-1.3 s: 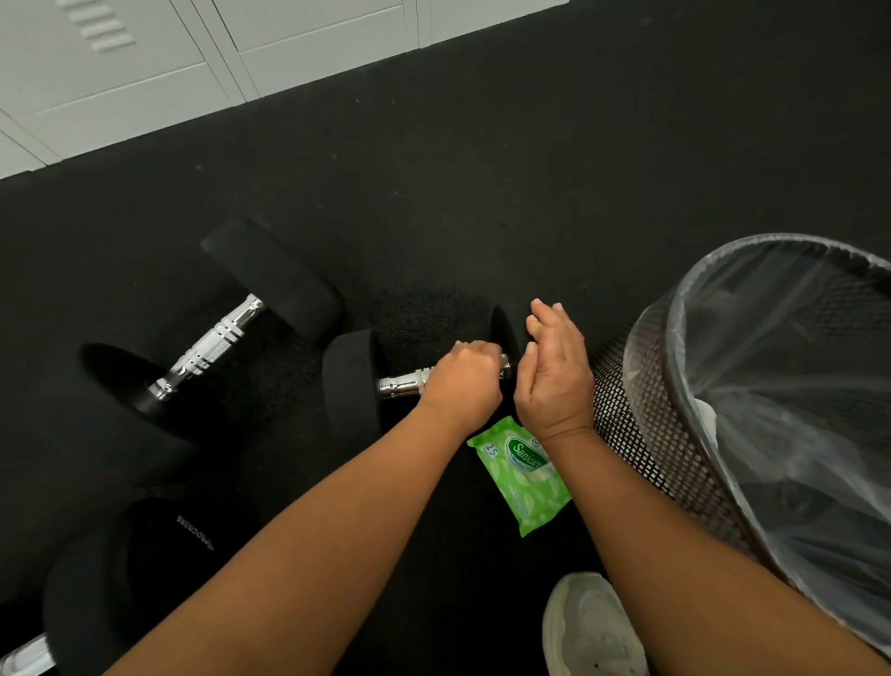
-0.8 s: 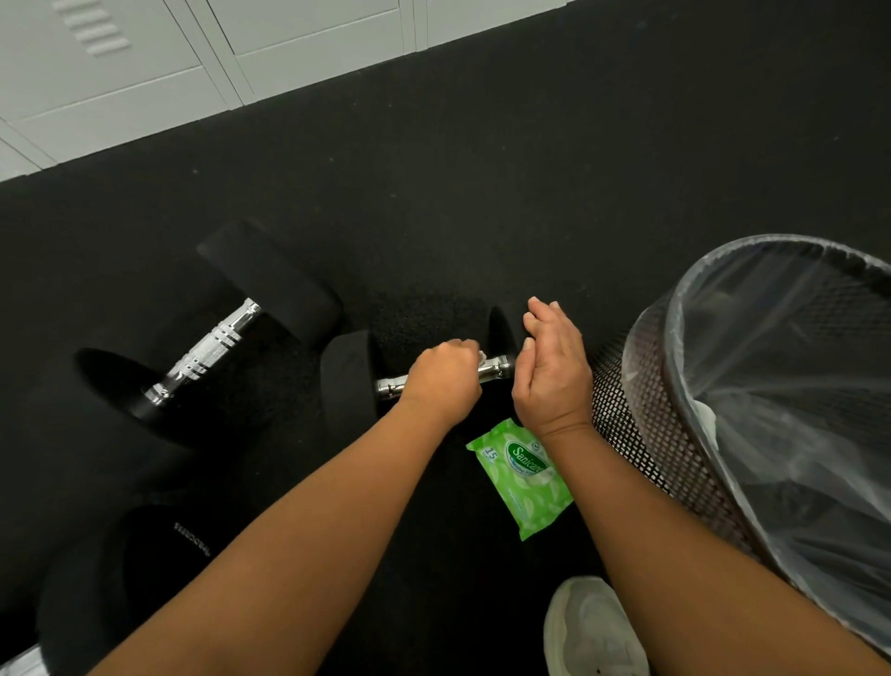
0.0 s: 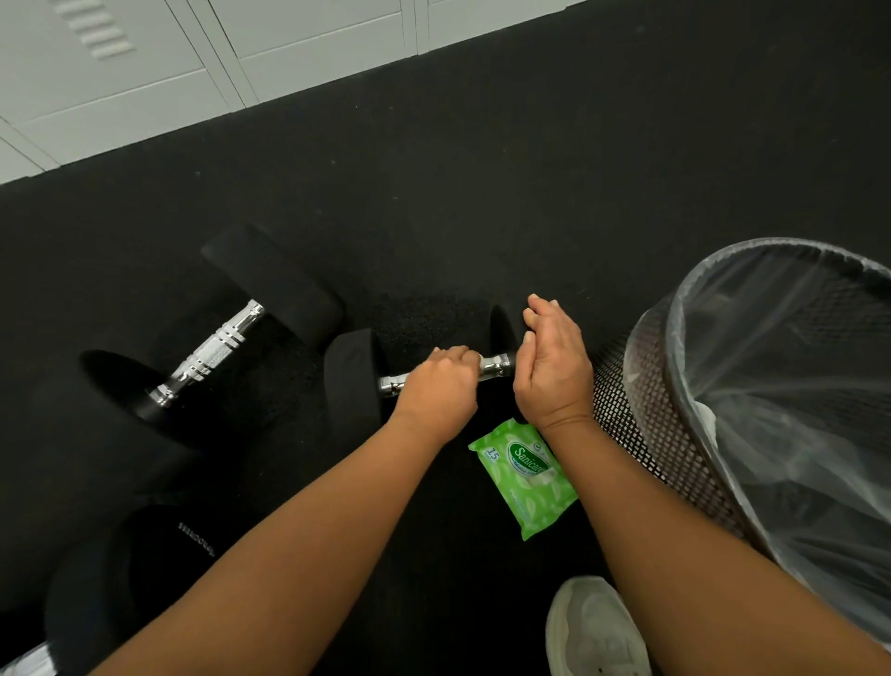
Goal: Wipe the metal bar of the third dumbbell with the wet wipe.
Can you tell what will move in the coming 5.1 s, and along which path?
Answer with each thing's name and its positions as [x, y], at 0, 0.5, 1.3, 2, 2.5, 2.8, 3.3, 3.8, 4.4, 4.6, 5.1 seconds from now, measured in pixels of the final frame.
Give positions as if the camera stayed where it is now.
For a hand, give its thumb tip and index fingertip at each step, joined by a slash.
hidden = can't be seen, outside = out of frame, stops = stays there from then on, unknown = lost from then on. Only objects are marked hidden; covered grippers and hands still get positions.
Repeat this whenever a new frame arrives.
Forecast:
white wet wipe: hidden hidden [478, 341] [470, 347] [468, 349] [482, 347] [465, 350] [459, 346] [437, 342] [434, 343] [427, 345]
black dumbbell with chrome bar: [445, 375] [445, 371] [441, 361] stops
left hand: [464, 376]/[473, 354] [463, 374]/[479, 332] [473, 376]/[499, 330] [457, 397]/[485, 351] [466, 393]/[484, 349] [483, 388]/[500, 345] [475, 376]/[483, 342] [457, 376]/[468, 329] [434, 367]/[446, 327] [420, 358]/[420, 342] [433, 375]/[437, 336]
right hand: [531, 331]/[526, 315] [527, 322]/[522, 308] [519, 297]/[520, 279] stops

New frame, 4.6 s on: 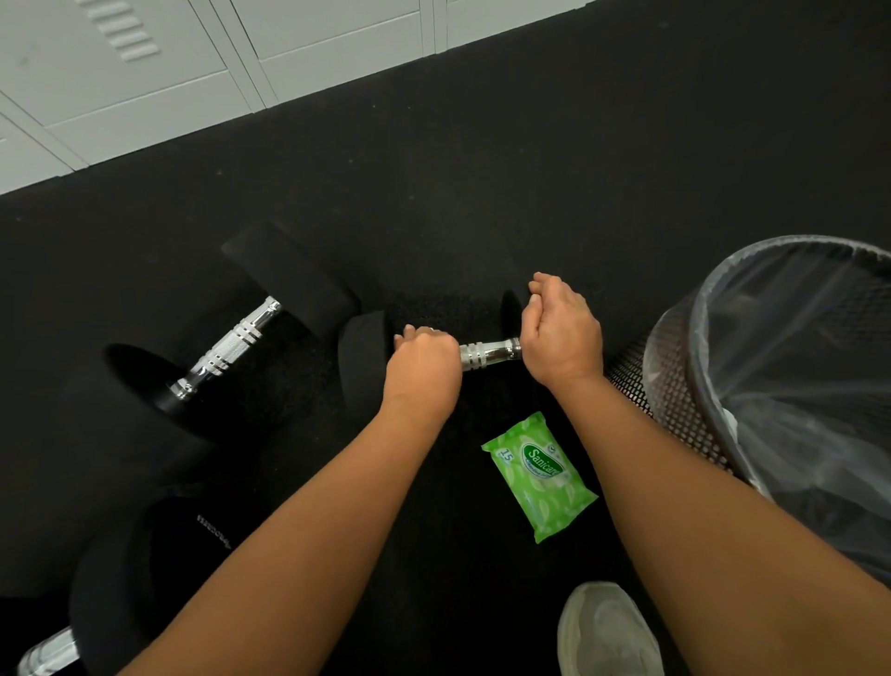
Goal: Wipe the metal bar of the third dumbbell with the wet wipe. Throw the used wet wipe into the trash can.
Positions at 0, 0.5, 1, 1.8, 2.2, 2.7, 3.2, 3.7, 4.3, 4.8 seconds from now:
white wet wipe: [449, 343] [442, 344] [432, 353] [448, 381] [432, 360] [399, 339] [286, 340] [410, 368] [722, 315] [794, 386]
left hand: [434, 357]/[435, 341] [447, 375]/[452, 335] [442, 393]/[440, 351] [430, 379]/[442, 366] [418, 351]/[428, 335] [361, 325]/[388, 314] [254, 278]/[257, 287] [331, 252]/[329, 229] [493, 318]/[528, 278] [461, 336]/[492, 311]
right hand: [535, 296]/[534, 281] [535, 295]/[534, 280] [534, 297]/[533, 282] [534, 295]/[533, 280] [529, 297]/[532, 289] [418, 328]/[379, 287] [264, 290]/[258, 302] [407, 300]/[405, 283] [787, 300]/[780, 308] [846, 375]/[842, 393]

